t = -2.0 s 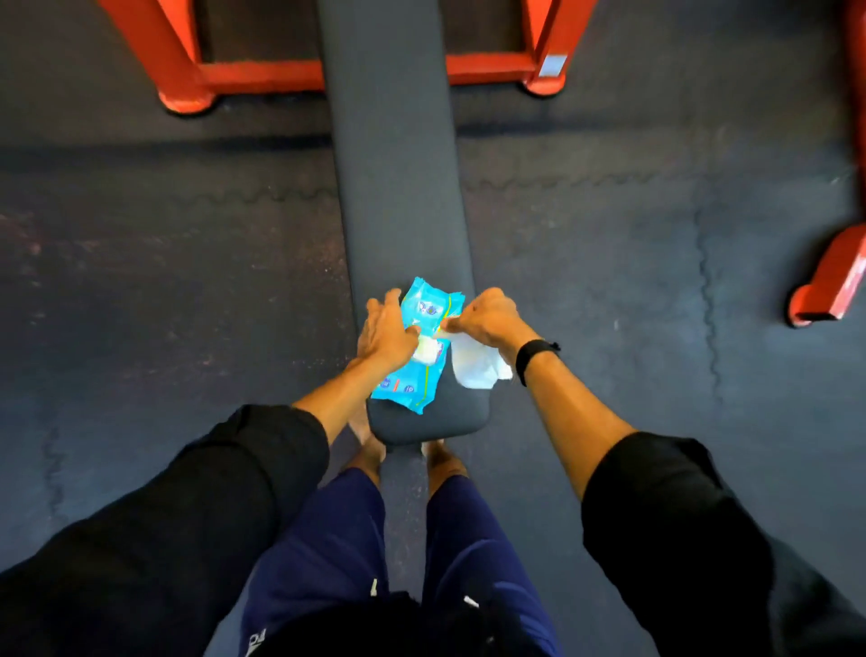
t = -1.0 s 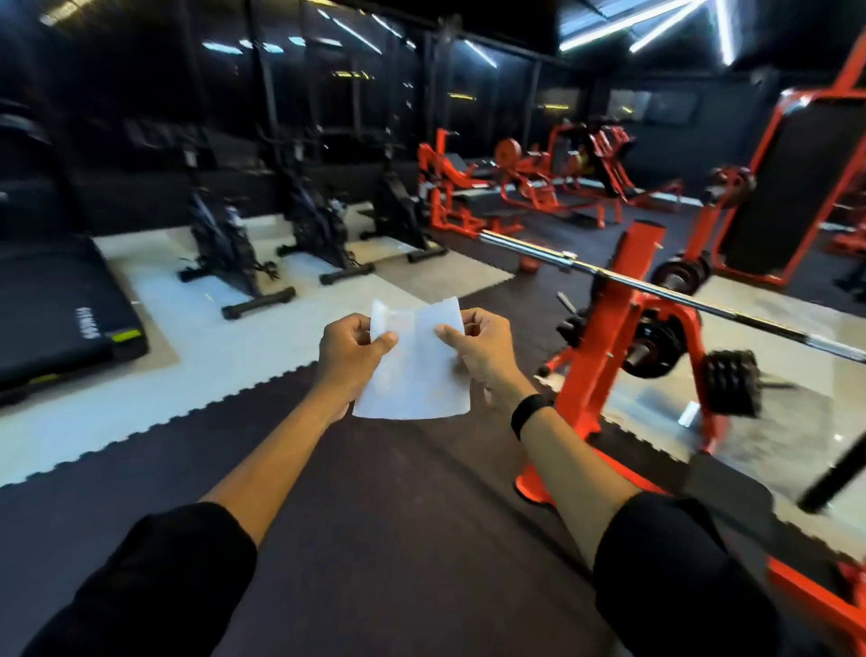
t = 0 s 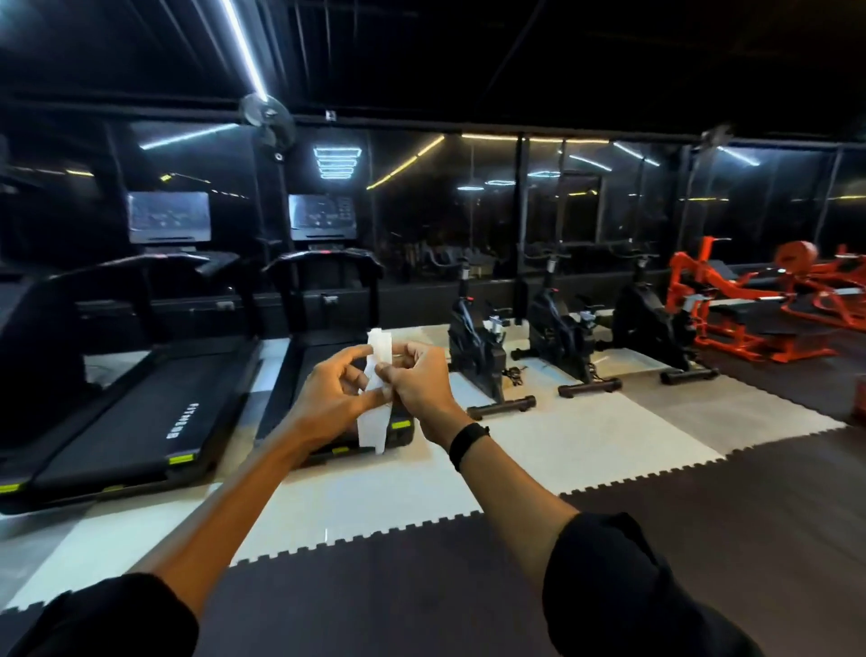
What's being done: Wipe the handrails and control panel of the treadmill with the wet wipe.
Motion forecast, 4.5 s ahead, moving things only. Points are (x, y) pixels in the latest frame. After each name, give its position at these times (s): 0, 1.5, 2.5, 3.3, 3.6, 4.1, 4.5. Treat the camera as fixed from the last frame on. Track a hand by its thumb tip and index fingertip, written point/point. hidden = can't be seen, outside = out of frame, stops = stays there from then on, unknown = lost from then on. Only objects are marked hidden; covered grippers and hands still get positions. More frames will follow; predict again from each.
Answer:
white wet wipe: (377, 390) (97, 299) (63, 302) (89, 267) (66, 257) (58, 260) (65, 261)
left hand: (391, 392)/(376, 351) (78, 292)/(79, 290) (47, 301)/(51, 297) (80, 264)/(82, 262) (58, 254)/(61, 253) (54, 258)/(54, 259) (59, 257)/(60, 261)
right hand: (381, 368)/(378, 359) (91, 290)/(90, 287) (69, 298)/(61, 297) (84, 262)/(86, 265) (63, 255)/(65, 254) (56, 258)/(58, 260) (64, 260)/(64, 261)

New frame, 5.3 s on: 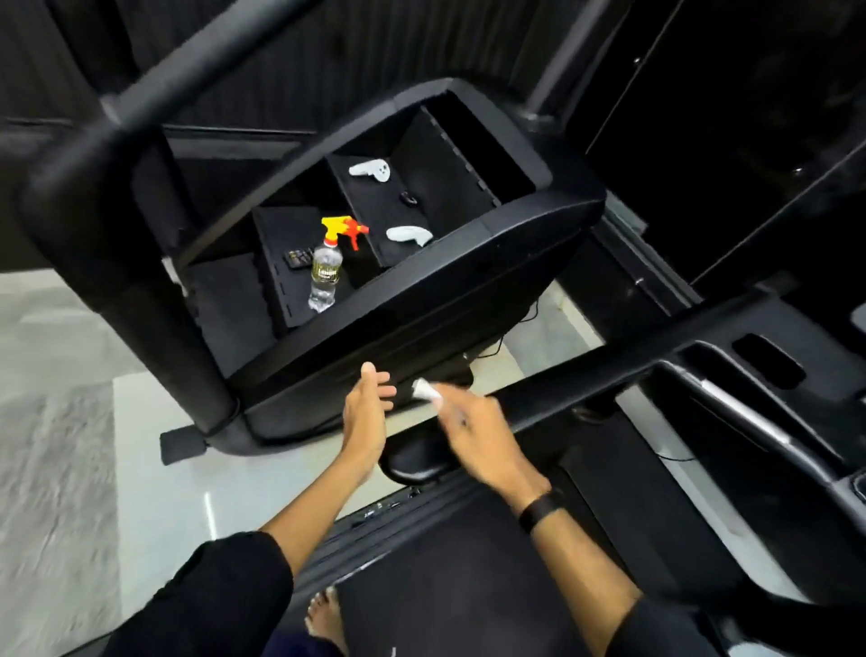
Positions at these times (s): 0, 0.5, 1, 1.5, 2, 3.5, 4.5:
white wet wipe: (426, 392) (448, 398) (467, 404) (474, 423) (450, 417) (452, 426) (504, 389)
left hand: (364, 366)/(392, 377) (344, 376)/(374, 383) (341, 374)/(375, 381) (363, 363)/(393, 373) (411, 362)/(422, 378) (349, 354)/(375, 352) (454, 352)/(469, 363)
right hand: (424, 413)/(411, 406) (398, 425)/(421, 433) (457, 407)/(458, 409) (477, 473)/(463, 421) (437, 475)/(429, 432) (465, 475)/(442, 431) (466, 398)/(491, 398)

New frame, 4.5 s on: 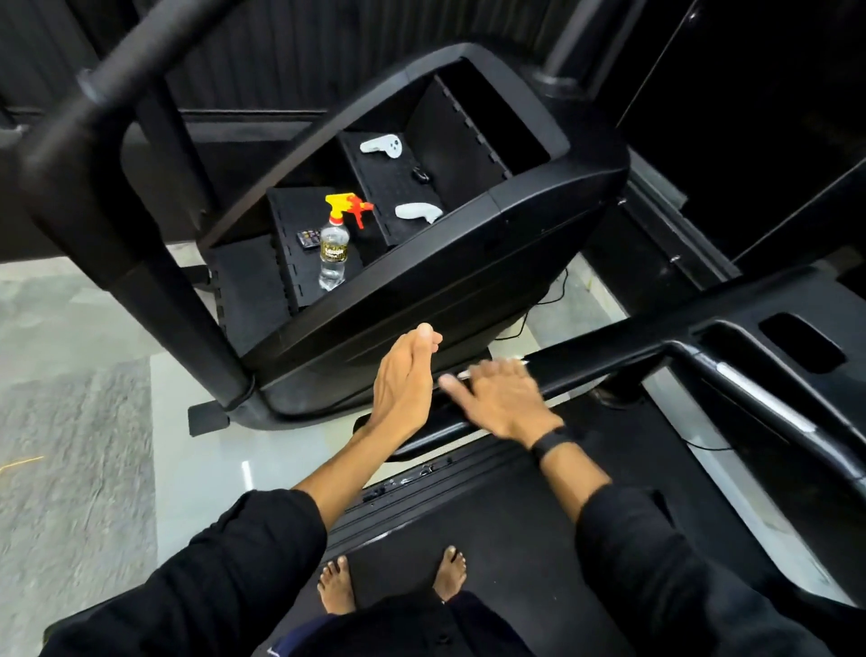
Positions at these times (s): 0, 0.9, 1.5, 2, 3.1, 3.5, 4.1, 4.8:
white wet wipe: (490, 367) (511, 371) hidden hidden (570, 355) (571, 349) (572, 342) hidden
left hand: (422, 327)/(446, 339) (470, 326)/(463, 353) (448, 326)/(451, 340) (440, 323)/(441, 343) (497, 299)/(492, 322) (531, 300)/(521, 322) (585, 325)/(564, 346) (535, 314)/(527, 329)
right hand: (447, 376)/(480, 376) (507, 420)/(498, 383) (459, 371)/(467, 376) (491, 337)/(507, 352) (583, 387)/(563, 352) (513, 371)/(518, 363) (565, 353)/(569, 354) (522, 337)/(527, 354)

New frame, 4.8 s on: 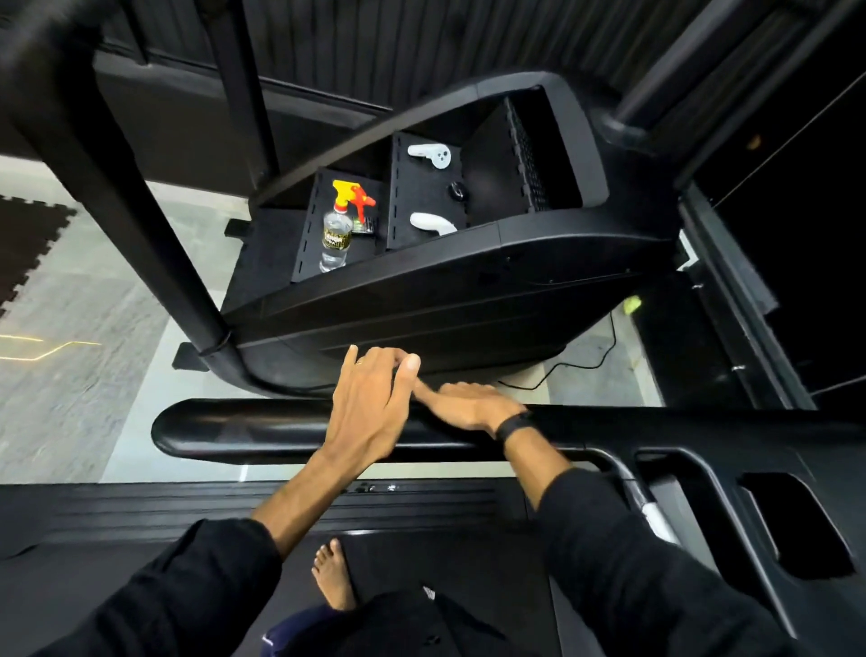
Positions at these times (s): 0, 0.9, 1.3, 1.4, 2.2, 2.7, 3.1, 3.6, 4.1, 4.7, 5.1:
white wet wipe: hidden (414, 414) (367, 416) (352, 416) (243, 420) (217, 390) (285, 394) (192, 406) (238, 399) (296, 389) (296, 390)
left hand: (407, 353)/(412, 369) (356, 330)/(375, 344) (277, 331)/(303, 338) (268, 332)/(298, 341) (98, 350)/(165, 345) (70, 362)/(144, 348) (70, 363)/(141, 348) (76, 364)/(136, 347) (76, 356)/(124, 337) (151, 337)/(174, 350) (152, 334)/(177, 355)
right hand: (412, 377)/(433, 401) (417, 471)/(416, 416) (363, 394)/(392, 405) (293, 427)/(324, 401) (241, 509)/(236, 436) (202, 428)/(229, 405) (277, 401)/(270, 393) (211, 451)/(188, 421) (259, 389)/(312, 421) (238, 405)/(318, 427) (261, 396)/(328, 411)

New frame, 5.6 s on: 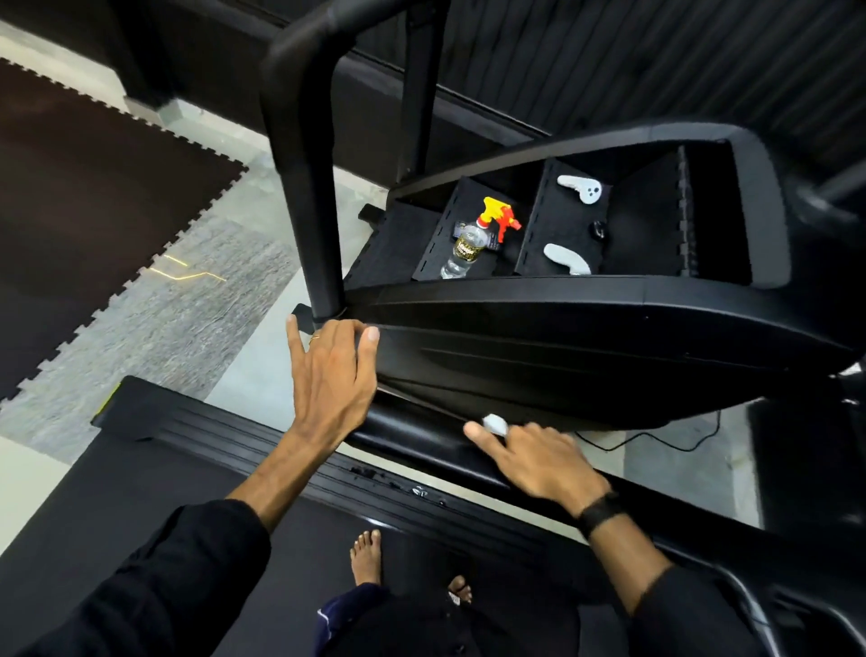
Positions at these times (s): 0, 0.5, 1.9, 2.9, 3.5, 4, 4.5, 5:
white wet wipe: (497, 425) (535, 462) (761, 550) (806, 568) (768, 533) (802, 537) (832, 540) outside
left hand: (365, 328)/(365, 344) (556, 361)/(543, 372) (726, 441)/(699, 459) (798, 473)/(755, 486) (780, 436)/(715, 449) (744, 397)/(695, 419) (793, 450)/(748, 475) (865, 502)/(808, 523)
right hand: (473, 427)/(504, 443) (519, 532)/(527, 455) (706, 577)/(721, 522) (813, 625)/(787, 553) (776, 563)/(737, 527) (671, 488)/(661, 489) (762, 511)/(779, 523) outside

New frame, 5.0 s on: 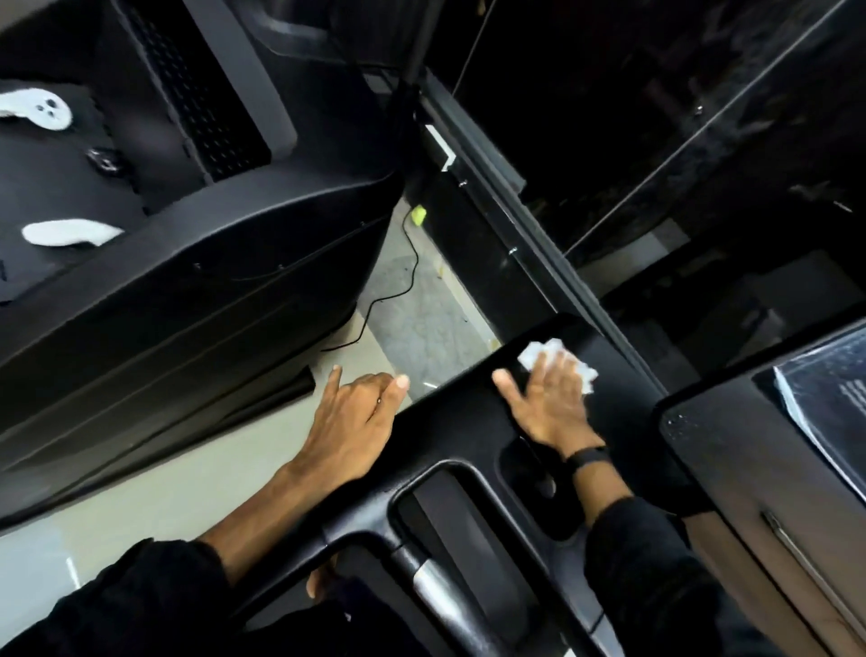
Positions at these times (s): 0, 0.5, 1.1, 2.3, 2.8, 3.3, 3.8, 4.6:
white wet wipe: (556, 363) (597, 356) (570, 320) (537, 376) (542, 384) (652, 408) (658, 390) (616, 546)
left hand: (398, 376)/(397, 402) (408, 366)/(403, 395) (391, 362)/(384, 392) (426, 364)/(427, 396) (427, 387)/(437, 392) (434, 393)/(445, 395) (411, 389)/(420, 394) (429, 393)/(433, 400)
right hand: (500, 367)/(548, 348) (544, 356)/(588, 352) (507, 321)/(542, 326) (499, 414)/(524, 387) (528, 413)/(547, 378) (617, 407)/(639, 425) (611, 356)/(647, 398) (548, 532)/(604, 527)

